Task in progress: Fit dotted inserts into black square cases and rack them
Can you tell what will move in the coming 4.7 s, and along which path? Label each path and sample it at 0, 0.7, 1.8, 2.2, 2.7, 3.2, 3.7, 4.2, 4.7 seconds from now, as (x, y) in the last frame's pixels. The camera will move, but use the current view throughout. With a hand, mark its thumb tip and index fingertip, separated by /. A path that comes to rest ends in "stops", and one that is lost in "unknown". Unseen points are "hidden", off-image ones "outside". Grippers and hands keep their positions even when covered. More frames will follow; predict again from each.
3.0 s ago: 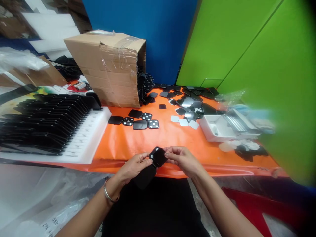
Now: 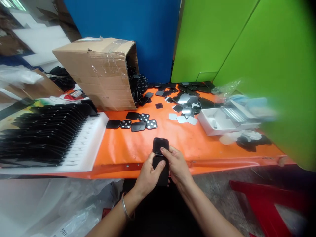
black hinged square case: (160, 158) (148, 148) (149, 162) (145, 163) (148, 151) (159, 169) (159, 167) (141, 155) (63, 105)
glossy black square insert: (161, 146) (158, 149) (150, 174) (148, 176) (157, 155) (159, 155) (158, 153) (142, 142) hidden
left hand: (166, 160)/(163, 156) (142, 141)/(141, 137) (145, 137)/(157, 144) (137, 136)/(151, 141) (136, 137)/(142, 136) (159, 163)/(162, 160) (156, 158)/(156, 163) (142, 163)/(142, 152) (68, 103)/(71, 100)
right hand: (161, 148)/(162, 151) (160, 150)/(162, 149) (146, 167)/(147, 174) (141, 168)/(142, 173) (158, 157)/(158, 159) (161, 149)/(161, 156) (159, 157)/(161, 163) (151, 144)/(150, 148) (156, 145)/(155, 144)

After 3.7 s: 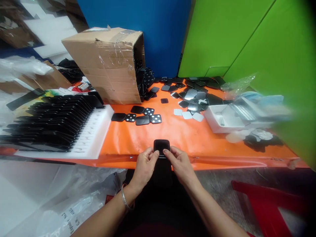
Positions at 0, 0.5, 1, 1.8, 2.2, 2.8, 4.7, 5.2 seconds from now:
black hinged square case: (162, 160) (148, 147) (82, 96) (93, 101) (96, 102) stops
glossy black square insert: (162, 147) (146, 135) hidden hidden hidden hidden hidden hidden
left hand: (160, 151)/(159, 156) (146, 155)/(146, 145) (78, 92)/(80, 90) (90, 97)/(92, 95) (93, 101)/(95, 100) (103, 94)/(101, 87) (150, 187)/(152, 191) (166, 140)/(169, 147)
right hand: (163, 150)/(164, 156) (155, 138)/(154, 142) (159, 139)/(159, 139) (159, 139)/(159, 140) (159, 139)/(159, 140) (159, 139)/(158, 140) (157, 195)/(154, 194) (167, 124)/(164, 126)

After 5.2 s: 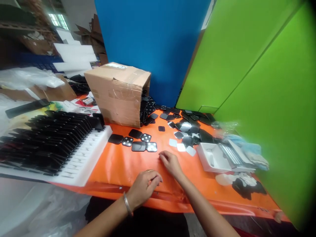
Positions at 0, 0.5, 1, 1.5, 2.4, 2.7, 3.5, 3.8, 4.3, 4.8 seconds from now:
black hinged square case: (145, 147) (146, 146) (147, 159) (142, 178) (141, 182) (142, 181) (146, 186) stops
glossy black square insert: (181, 147) (181, 147) (181, 147) (181, 146) (166, 164) (166, 165) (153, 174) stops
left hand: (160, 177)/(162, 185) (143, 152)/(145, 148) (146, 164)/(143, 155) (146, 176)/(147, 169) (143, 175)/(146, 172) (146, 173)/(147, 171) (151, 182)/(153, 176) stops
right hand: (162, 155)/(159, 157) (154, 153)/(154, 141) (159, 156)/(161, 150) (183, 148)/(183, 146) (171, 160)/(167, 163) (170, 165)/(165, 162) (155, 170)/(158, 172) stops

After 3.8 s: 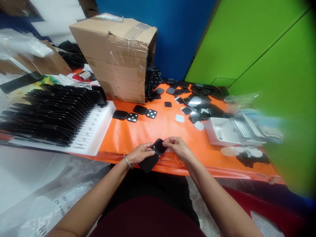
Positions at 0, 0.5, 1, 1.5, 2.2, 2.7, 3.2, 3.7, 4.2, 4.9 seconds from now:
black hinged square case: (154, 156) (154, 155) (154, 155) (154, 156) (157, 156) (157, 157) (158, 157) (157, 164) (135, 146) (86, 96)
glossy black square insert: (159, 147) (160, 146) (160, 146) (159, 146) (159, 144) (159, 146) (162, 144) (160, 151) (143, 141) hidden
left hand: (158, 152)/(160, 149) (159, 151)/(161, 148) (159, 152)/(161, 147) (159, 152)/(160, 147) (160, 151)/(159, 146) (165, 158)/(162, 148) (169, 157)/(165, 149) (166, 162)/(162, 153) (130, 151)/(133, 145) (86, 96)/(86, 94)
right hand: (162, 143)/(164, 145) (162, 142)/(164, 144) (162, 142)/(164, 145) (162, 143)/(165, 146) (161, 143)/(163, 146) (164, 142)/(164, 150) (163, 150)/(164, 146) (156, 147)/(160, 150) (157, 134)/(153, 141) (158, 140)/(157, 143)

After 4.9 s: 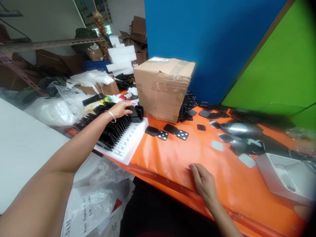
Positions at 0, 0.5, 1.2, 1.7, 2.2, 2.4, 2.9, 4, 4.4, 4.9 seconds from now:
black hinged square case: (176, 132) (176, 132) (176, 132) (176, 132) (177, 131) (177, 131) (180, 132) (182, 174) (186, 175) (185, 181)
glossy black square insert: hidden hidden hidden hidden hidden hidden hidden (213, 177) (200, 180) (202, 180)
left hand: (134, 112)/(133, 111) (136, 112)/(136, 111) (148, 105)/(144, 99) (152, 108)/(148, 105) (173, 134)/(178, 129) (176, 132)/(177, 130) (180, 138)/(180, 131) (191, 173)/(188, 170) (198, 179)/(191, 168) (194, 180)/(192, 176)
right hand: (192, 166)/(189, 168) (192, 166)/(189, 168) (193, 165)/(189, 169) (195, 166)/(191, 171) (199, 166)/(196, 170) (221, 153)/(216, 155) (241, 145)/(235, 145) (220, 182)/(213, 177) (210, 192)/(209, 181) (208, 179)/(207, 185)

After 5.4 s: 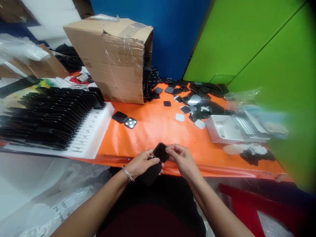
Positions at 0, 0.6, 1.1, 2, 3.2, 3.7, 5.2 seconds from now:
black hinged square case: (155, 164) (156, 162) (155, 161) (163, 167) (100, 124) (81, 99) (99, 94)
glossy black square insert: (161, 152) (162, 151) (161, 150) (168, 157) (113, 124) hidden hidden
left hand: (163, 159)/(163, 154) (162, 154)/(163, 155) (158, 149)/(161, 153) (171, 172)/(170, 157) (99, 126)/(101, 122) (84, 97)/(86, 95) (111, 92)/(105, 87)
right hand: (165, 148)/(166, 151) (166, 148)/(168, 152) (170, 148)/(174, 150) (162, 155)/(161, 167) (159, 145)/(157, 145) (157, 147)/(156, 147) (162, 147)/(158, 148)

